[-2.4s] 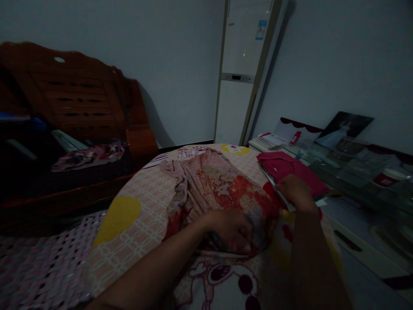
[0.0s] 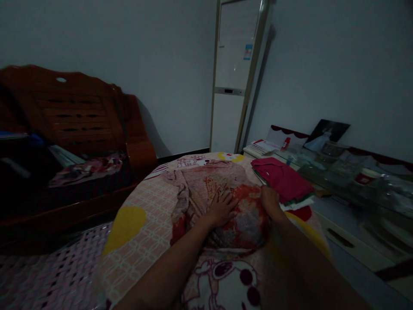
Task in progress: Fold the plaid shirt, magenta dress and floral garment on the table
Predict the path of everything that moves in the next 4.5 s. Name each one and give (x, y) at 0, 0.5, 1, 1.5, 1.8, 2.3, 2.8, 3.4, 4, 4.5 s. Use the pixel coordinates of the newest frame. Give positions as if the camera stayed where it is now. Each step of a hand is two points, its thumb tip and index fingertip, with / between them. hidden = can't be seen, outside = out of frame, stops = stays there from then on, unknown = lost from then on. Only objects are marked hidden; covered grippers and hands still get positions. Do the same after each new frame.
pink and red floral garment: (219, 198) (222, 199) (221, 201) (227, 204) (226, 205) (229, 203) (232, 205) (234, 206) stops
left hand: (237, 215)/(239, 202) (242, 249)/(242, 242) (240, 250)/(241, 248) (247, 259)/(252, 262) (252, 261)/(255, 261) (173, 206)/(175, 200) unknown
right hand: (262, 192)/(261, 194) (270, 205)/(273, 210) (278, 211)/(278, 211) (297, 223)/(295, 222) (294, 219)/(295, 219) (227, 222)/(227, 226) (201, 234)/(202, 236) (203, 231)/(201, 235) (215, 222)/(215, 226) (215, 219)/(213, 221)

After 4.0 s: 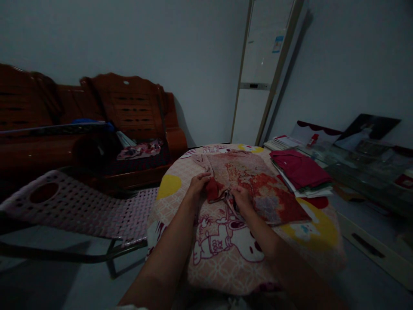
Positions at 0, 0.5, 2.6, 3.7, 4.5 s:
pink and red floral garment: (250, 183) (251, 183) (241, 181) (229, 187) (232, 189)
left hand: (212, 180)/(212, 175) (209, 176)/(208, 172) (194, 162)/(195, 159) (205, 177)/(206, 172) (200, 182)/(201, 178)
right hand: (232, 191)/(232, 195) (233, 189)/(231, 191) (210, 195)/(208, 195) (245, 196)/(245, 199) (260, 207)/(264, 218)

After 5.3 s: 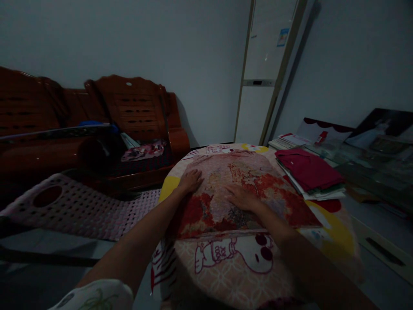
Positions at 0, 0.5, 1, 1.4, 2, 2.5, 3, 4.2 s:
left hand: (202, 178)/(202, 174) (194, 160)/(193, 159) (204, 158)/(196, 162) (192, 158)/(188, 157) (189, 169)/(185, 170) (186, 178)/(182, 183) (182, 179)/(180, 184) unknown
right hand: (226, 197)/(223, 189) (222, 199)/(222, 188) (221, 198)/(221, 188) (221, 199)/(221, 188) (225, 196)/(225, 186) (260, 184)/(258, 181) (259, 185)/(262, 177) (236, 192)/(229, 190)

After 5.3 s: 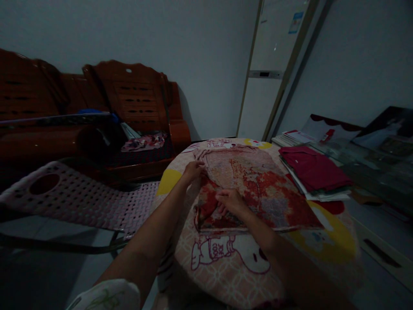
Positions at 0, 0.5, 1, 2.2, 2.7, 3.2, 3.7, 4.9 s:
right hand: (213, 197)/(214, 200) (213, 201)/(216, 206) (212, 199)/(218, 206) (244, 195)/(240, 193) (241, 208)/(235, 208) (246, 218)/(240, 221) (229, 221)/(224, 222) (248, 194)/(248, 197)

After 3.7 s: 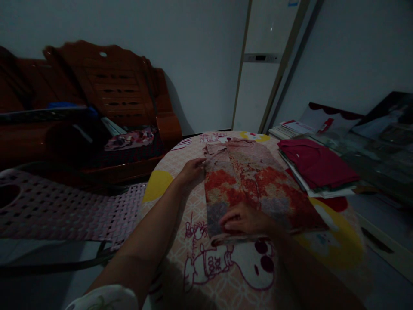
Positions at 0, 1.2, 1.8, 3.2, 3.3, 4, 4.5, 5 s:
pink and red floral garment: (253, 186) (254, 183) (253, 182) (254, 187) (255, 186) (248, 182) (249, 182) (238, 181)
left hand: (205, 169)/(208, 161) (229, 185)/(230, 188) (248, 235)/(247, 223) (215, 233)/(224, 229) (213, 237)/(223, 230) (261, 219)/(260, 198) (260, 218)/(261, 199) (254, 203)/(256, 196)
right hand: (227, 229)/(221, 229) (247, 194)/(247, 198) (243, 204)/(248, 209) (245, 224)/(240, 214) (245, 225)/(240, 214) (299, 196)/(294, 192) (312, 206)/(310, 205) (268, 197)/(264, 195)

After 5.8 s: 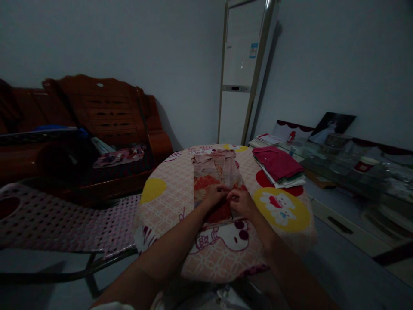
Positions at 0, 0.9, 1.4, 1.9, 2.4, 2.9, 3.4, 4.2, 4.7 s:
left hand: (227, 194)/(230, 191) (227, 170)/(228, 167) (218, 163)/(221, 160) (218, 163)/(221, 160) (213, 179)/(214, 178) (215, 183)/(214, 180) (215, 183)/(214, 179) (215, 184)/(215, 179) (225, 189)/(228, 183)
right hand: (231, 204)/(226, 201) (224, 208)/(222, 206) (224, 209)/(221, 207) (224, 209)/(221, 208) (237, 189)/(236, 193) (247, 197)/(252, 203) (256, 199)/(258, 206) (242, 183)/(245, 185) (245, 181)/(247, 185)

